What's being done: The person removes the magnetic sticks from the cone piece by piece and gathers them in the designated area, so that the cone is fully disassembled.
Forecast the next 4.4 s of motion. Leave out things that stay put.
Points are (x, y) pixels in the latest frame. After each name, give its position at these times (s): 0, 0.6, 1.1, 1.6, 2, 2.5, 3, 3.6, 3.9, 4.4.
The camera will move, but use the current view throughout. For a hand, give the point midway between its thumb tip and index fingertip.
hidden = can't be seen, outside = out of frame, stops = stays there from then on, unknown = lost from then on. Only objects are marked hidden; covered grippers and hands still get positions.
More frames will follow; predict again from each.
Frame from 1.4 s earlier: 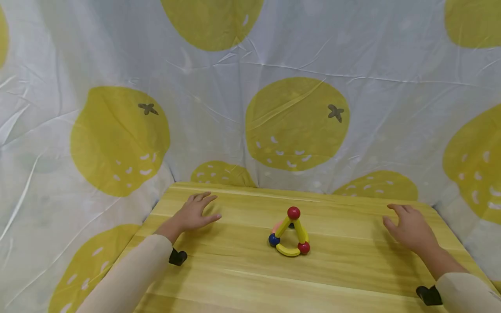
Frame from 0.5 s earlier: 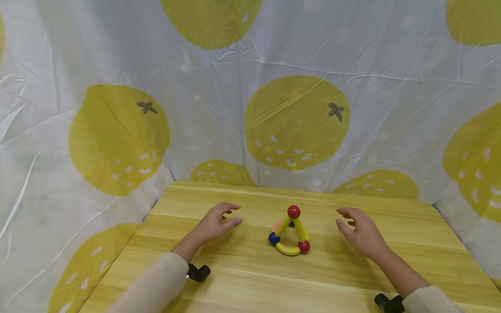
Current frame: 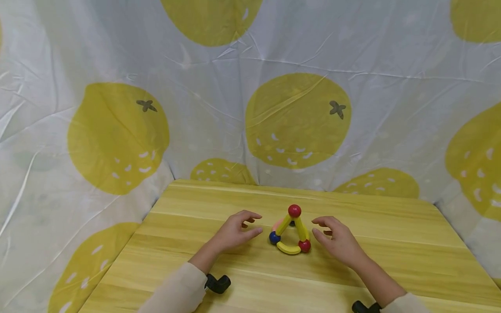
red magnetic ball: (294, 211) (294, 211) (296, 222) (299, 231) (298, 233) (296, 236) (295, 236) (292, 235) (291, 235) (286, 231)
straight yellow magnetic stick: (300, 229) (300, 229) (298, 240) (300, 250) stops
straight yellow magnetic stick: (284, 225) (284, 225) (284, 231) (286, 239) (286, 241) (285, 244) (284, 243) hidden hidden hidden
ring of curved magnetic sticks and balls: (290, 238) (290, 240) (293, 246) (293, 256) (292, 260) (290, 265) stops
left hand: (257, 225) (275, 232) (277, 237) (278, 246) (279, 236) (295, 236) (295, 240) (292, 238) (290, 238) (286, 235)
right hand: (307, 227) (296, 237) (294, 237) (290, 243) (285, 245) (280, 247) stops

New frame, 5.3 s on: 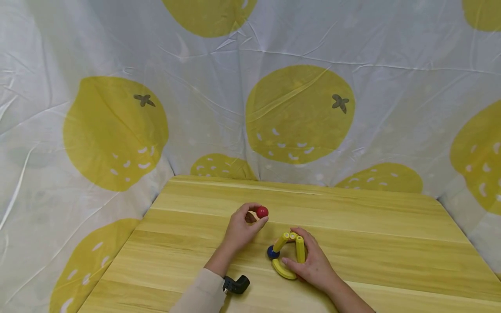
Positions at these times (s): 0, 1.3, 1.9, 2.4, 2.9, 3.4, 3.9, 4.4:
red magnetic ball: (262, 212) (255, 224) stops
straight yellow magnetic stick: (301, 250) (300, 250) (300, 250) (308, 245) (315, 242) stops
straight yellow magnetic stick: (280, 243) (281, 242) (281, 242) (288, 238) (296, 235) (294, 237) (286, 239) (275, 239)
straight yellow magnetic stick: (293, 237) (293, 237) (292, 236) (300, 233) (308, 231) stops
ring of curved magnetic sticks and balls: (290, 260) (290, 259) (290, 259) (297, 255) (303, 253) stops
left hand: (260, 214) (254, 224) (255, 225) (255, 224) (267, 219) (297, 236) (287, 236) (267, 237)
right hand: (281, 245) (281, 245) (282, 245) (288, 242) (296, 239) stops

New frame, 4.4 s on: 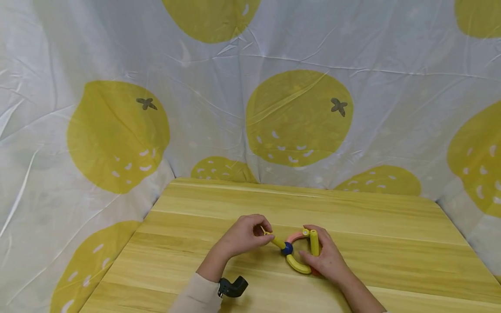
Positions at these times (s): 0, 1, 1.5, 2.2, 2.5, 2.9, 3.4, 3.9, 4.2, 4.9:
straight yellow magnetic stick: (315, 243) (316, 238) (309, 237) (302, 243) (304, 240) (308, 236) (309, 235) (304, 237) (297, 244) (295, 247)
straight yellow magnetic stick: (275, 240) (270, 253) (269, 279) (298, 302) (306, 301) (311, 301) stops
straight yellow magnetic stick: (306, 233) (308, 230) (298, 235) (286, 247) (274, 241) (267, 244) (268, 254) (269, 256) stops
ring of curved magnetic sticks and balls: (304, 254) (305, 250) (301, 254) (296, 267) (299, 265) stops
left hand: (267, 238) (261, 254) (276, 242) (284, 253) (274, 249) (264, 248) (259, 257) (268, 249) (280, 243) (282, 249)

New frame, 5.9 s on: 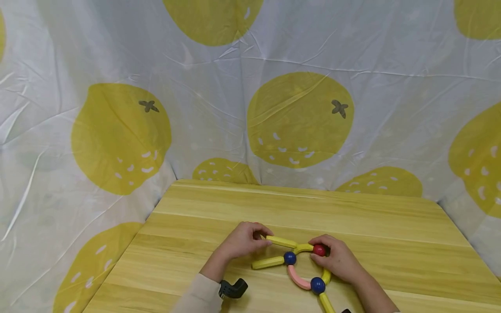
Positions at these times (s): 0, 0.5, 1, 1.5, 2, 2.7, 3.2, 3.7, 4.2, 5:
straight yellow magnetic stick: (280, 241) (260, 240) stops
straight yellow magnetic stick: (326, 303) (327, 303) (331, 303) (333, 303) (332, 304) (328, 306) (339, 311) (349, 311) (345, 312) (343, 310)
straight yellow magnetic stick: (268, 263) (270, 260) (275, 258) (279, 256) (278, 255) (279, 254) (291, 259) (304, 257) (304, 257) (299, 259)
ring of curved magnetic sticks and balls: (308, 266) (310, 265) (316, 265) (319, 265) (318, 265) (319, 269) (333, 278) (345, 277) stops
left hand: (267, 242) (245, 241) (241, 243) (243, 243) (242, 241) (257, 252) (277, 262) (291, 258) (294, 257) (289, 262)
right hand: (304, 251) (306, 250) (311, 251) (316, 252) (307, 250) (294, 257) (305, 264) (317, 262) stops

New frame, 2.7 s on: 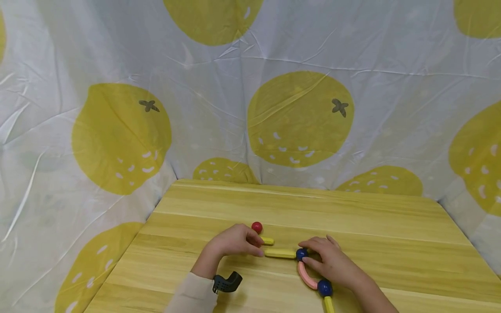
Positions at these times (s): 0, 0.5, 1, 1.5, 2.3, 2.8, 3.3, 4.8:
straight yellow magnetic stick: (329, 305) (340, 309) (350, 310) (346, 310) (345, 309) (345, 309) (345, 310) (302, 295)
straight yellow magnetic stick: (280, 253) (292, 258) (305, 256) (305, 256) (300, 258) (277, 258) (264, 250) (259, 247)
ring of curved magnetic sticks and balls: (320, 268) (334, 276) (346, 276) (345, 277) (346, 276) (345, 276) (345, 276) (337, 271)
left hand: (258, 251) (278, 261) (292, 257) (295, 256) (289, 261) (266, 260) (251, 252) (245, 248)
right hand: (295, 256) (305, 263) (318, 261) (318, 261) (319, 259) (319, 259) (319, 260) (322, 250)

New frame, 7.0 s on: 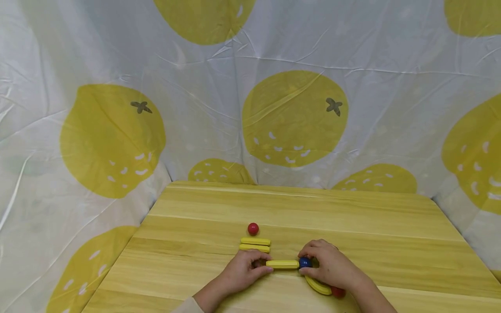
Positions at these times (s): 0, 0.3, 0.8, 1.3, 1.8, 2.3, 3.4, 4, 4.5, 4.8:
straight yellow magnetic stick: (283, 264) (282, 264) (279, 265) (264, 260) (254, 255) stops
ring of curved magnetic sticks and balls: (325, 272) (325, 272) (329, 270) (331, 268) (332, 269) (332, 268) (319, 279) (315, 286) stops
left hand: (268, 268) (267, 268) (265, 268) (249, 263) (237, 258) (237, 258) (279, 275) (297, 276) (295, 274) (294, 272)
right hand: (293, 268) (292, 268) (298, 262) (300, 261) (300, 260) (300, 260) (303, 260) (300, 265) stops

